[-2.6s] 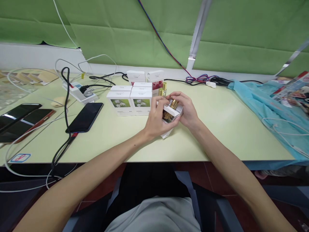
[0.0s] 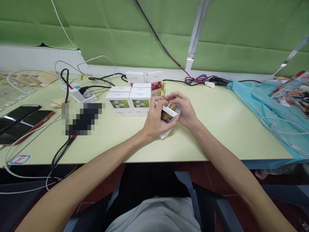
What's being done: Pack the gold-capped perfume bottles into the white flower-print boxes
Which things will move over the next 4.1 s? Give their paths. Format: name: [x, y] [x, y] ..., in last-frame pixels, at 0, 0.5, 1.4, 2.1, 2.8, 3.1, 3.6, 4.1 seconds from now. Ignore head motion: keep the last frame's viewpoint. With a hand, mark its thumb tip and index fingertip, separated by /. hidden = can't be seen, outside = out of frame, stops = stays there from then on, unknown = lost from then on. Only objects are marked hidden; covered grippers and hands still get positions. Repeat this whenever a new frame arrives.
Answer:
white flower-print perfume box: [169, 119] [169, 119] [169, 118] [169, 118] [169, 117] [169, 114] [166, 110] [166, 112]
left hand: [177, 117]/[170, 104] [176, 117]/[170, 104] [177, 118]/[169, 104] [176, 117]/[170, 104] [176, 117]/[169, 104] [177, 116]/[167, 103] [175, 113]/[162, 104] [169, 110]/[166, 97]
right hand: [170, 102]/[173, 98] [171, 102]/[173, 98] [171, 102]/[173, 97] [169, 97]/[172, 97] [170, 94]/[172, 96] [173, 89]/[170, 94] [166, 97]/[166, 96] [170, 104]/[164, 100]

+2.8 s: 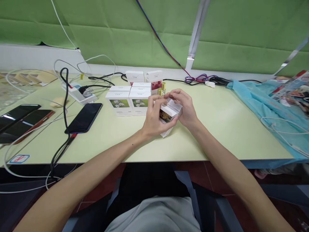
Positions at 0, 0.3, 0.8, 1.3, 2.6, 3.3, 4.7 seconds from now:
white flower-print perfume box: [169, 117] [169, 114] [166, 110] [166, 112] [167, 111] [166, 111] [169, 109]
left hand: [176, 117]/[169, 104] [177, 116]/[167, 103] [175, 112]/[162, 104] [169, 109]/[166, 97] [172, 110]/[167, 100] [172, 111]/[167, 102] [172, 109]/[165, 99]
right hand: [170, 93]/[172, 96] [173, 88]/[170, 93] [166, 96]/[166, 96] [170, 103]/[164, 100] [167, 96]/[164, 106] [170, 94]/[166, 106] [182, 82]/[171, 97]

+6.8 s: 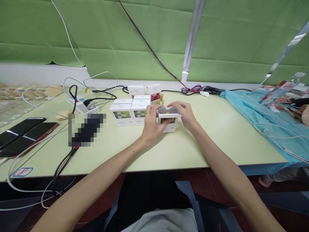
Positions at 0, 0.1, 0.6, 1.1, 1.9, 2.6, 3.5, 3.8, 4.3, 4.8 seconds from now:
right hand: [172, 104]/[169, 109] [172, 104]/[169, 108] [171, 106]/[169, 109] [170, 110]/[168, 110] [169, 111]/[166, 110] [170, 105]/[169, 108] [173, 108]/[170, 107] [172, 110]/[169, 108] stops

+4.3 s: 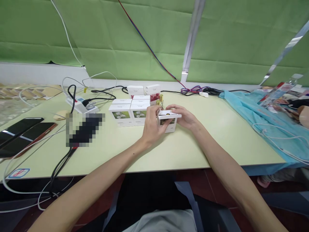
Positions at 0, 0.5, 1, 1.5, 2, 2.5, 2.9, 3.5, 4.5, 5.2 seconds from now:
left hand: [171, 119]/[163, 109] [170, 119]/[166, 113] [171, 118]/[166, 114] [171, 118]/[166, 115] [165, 114]/[164, 117] [165, 114]/[163, 115] [164, 114]/[163, 108] [164, 113]/[163, 110] stops
right hand: [171, 112]/[167, 109] [171, 112]/[167, 109] [171, 112]/[168, 110] [171, 112]/[168, 110] [172, 111]/[168, 109] [172, 111]/[169, 109] [171, 111]/[168, 109] [171, 111]/[168, 110] [171, 110]/[168, 109] [172, 102]/[168, 108]

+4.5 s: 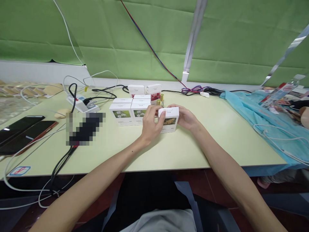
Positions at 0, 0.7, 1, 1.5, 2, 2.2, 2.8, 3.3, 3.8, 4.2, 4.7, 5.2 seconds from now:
right hand: [172, 109]/[169, 109] [172, 102]/[169, 108] [173, 102]/[168, 108] [172, 105]/[168, 108] stops

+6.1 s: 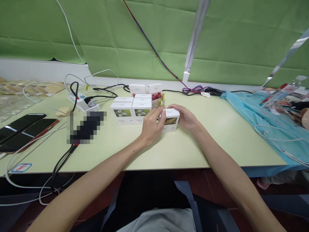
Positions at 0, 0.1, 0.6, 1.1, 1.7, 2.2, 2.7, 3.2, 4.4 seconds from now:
left hand: [164, 112]/[167, 110] [164, 112]/[167, 110] [164, 112]/[167, 111] [165, 112]/[168, 110] [165, 113]/[169, 111] [165, 112]/[168, 111] [166, 114]/[169, 112] [167, 115]/[168, 111] [172, 118]/[167, 112]

